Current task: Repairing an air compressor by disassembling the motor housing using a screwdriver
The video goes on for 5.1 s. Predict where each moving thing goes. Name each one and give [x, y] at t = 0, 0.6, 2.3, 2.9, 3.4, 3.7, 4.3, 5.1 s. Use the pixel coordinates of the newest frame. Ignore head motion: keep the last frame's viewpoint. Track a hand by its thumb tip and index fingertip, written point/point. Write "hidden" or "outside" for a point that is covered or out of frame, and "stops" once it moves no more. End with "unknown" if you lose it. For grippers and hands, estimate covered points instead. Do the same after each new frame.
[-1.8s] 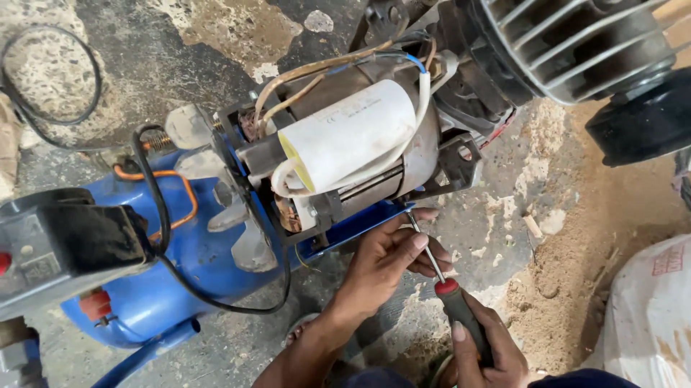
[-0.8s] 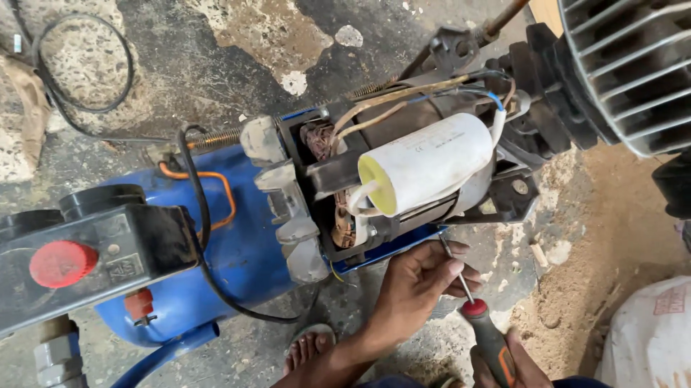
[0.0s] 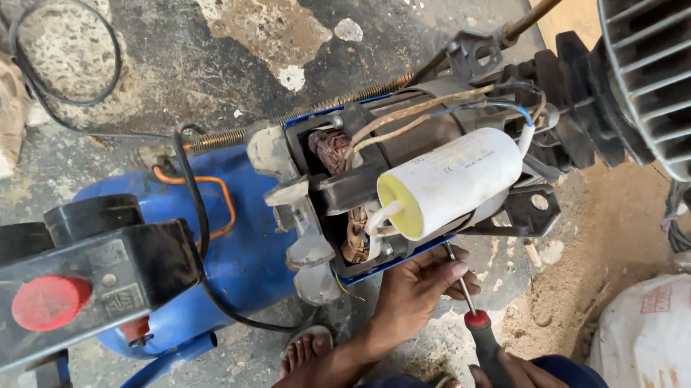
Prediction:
screwdriver with red and grey handle: [477, 322] [483, 322] [485, 328] [464, 310] [477, 316] [481, 323] [484, 332] [479, 325]
left hand: [461, 271]/[465, 257] [461, 274]/[471, 262] [461, 271]/[468, 262] [459, 260]/[462, 248] [456, 263]/[465, 254] [455, 263]/[463, 252] [454, 285]/[469, 266] [457, 269]/[464, 265]
right hand: [476, 369]/[505, 356] [509, 368]/[505, 330] [522, 349]/[479, 345] [493, 324]/[445, 321] [513, 331]/[466, 328] [491, 361]/[503, 338] [488, 348]/[490, 330] [514, 344]/[473, 335]

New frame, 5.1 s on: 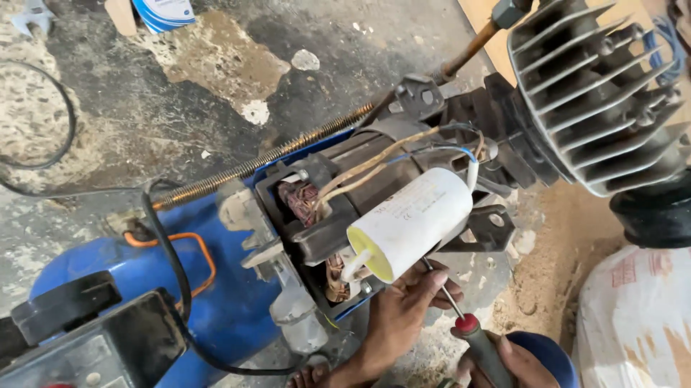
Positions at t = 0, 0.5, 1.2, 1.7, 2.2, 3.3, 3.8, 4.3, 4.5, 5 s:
screwdriver with red and grey handle: [468, 327] [465, 321] [465, 326] [448, 343] [394, 378] [398, 383] [392, 379] [529, 294] [476, 285] hidden
left hand: [439, 278]/[444, 272] [439, 275]/[445, 268] [435, 275]/[440, 264] [430, 294]/[438, 278] [361, 330]/[368, 295] [359, 320]/[365, 298] [368, 321]/[368, 294] [321, 383]/[323, 355] [329, 373]/[302, 357] [304, 333]/[299, 305]
right hand: [502, 338]/[464, 336] [502, 330]/[464, 361] [477, 358]/[486, 325] [471, 363]/[447, 340] outside/[403, 371] outside/[411, 377] outside/[387, 358] [537, 325]/[534, 298] [482, 304]/[471, 283] [414, 365]/[403, 351]

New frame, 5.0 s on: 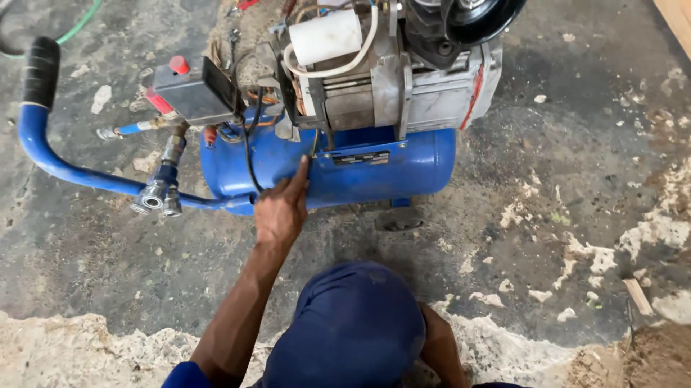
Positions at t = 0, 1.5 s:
left hand: [303, 183]/[304, 159] [304, 197]/[301, 175]
right hand: [415, 324]/[412, 309] [446, 304]/[456, 298]

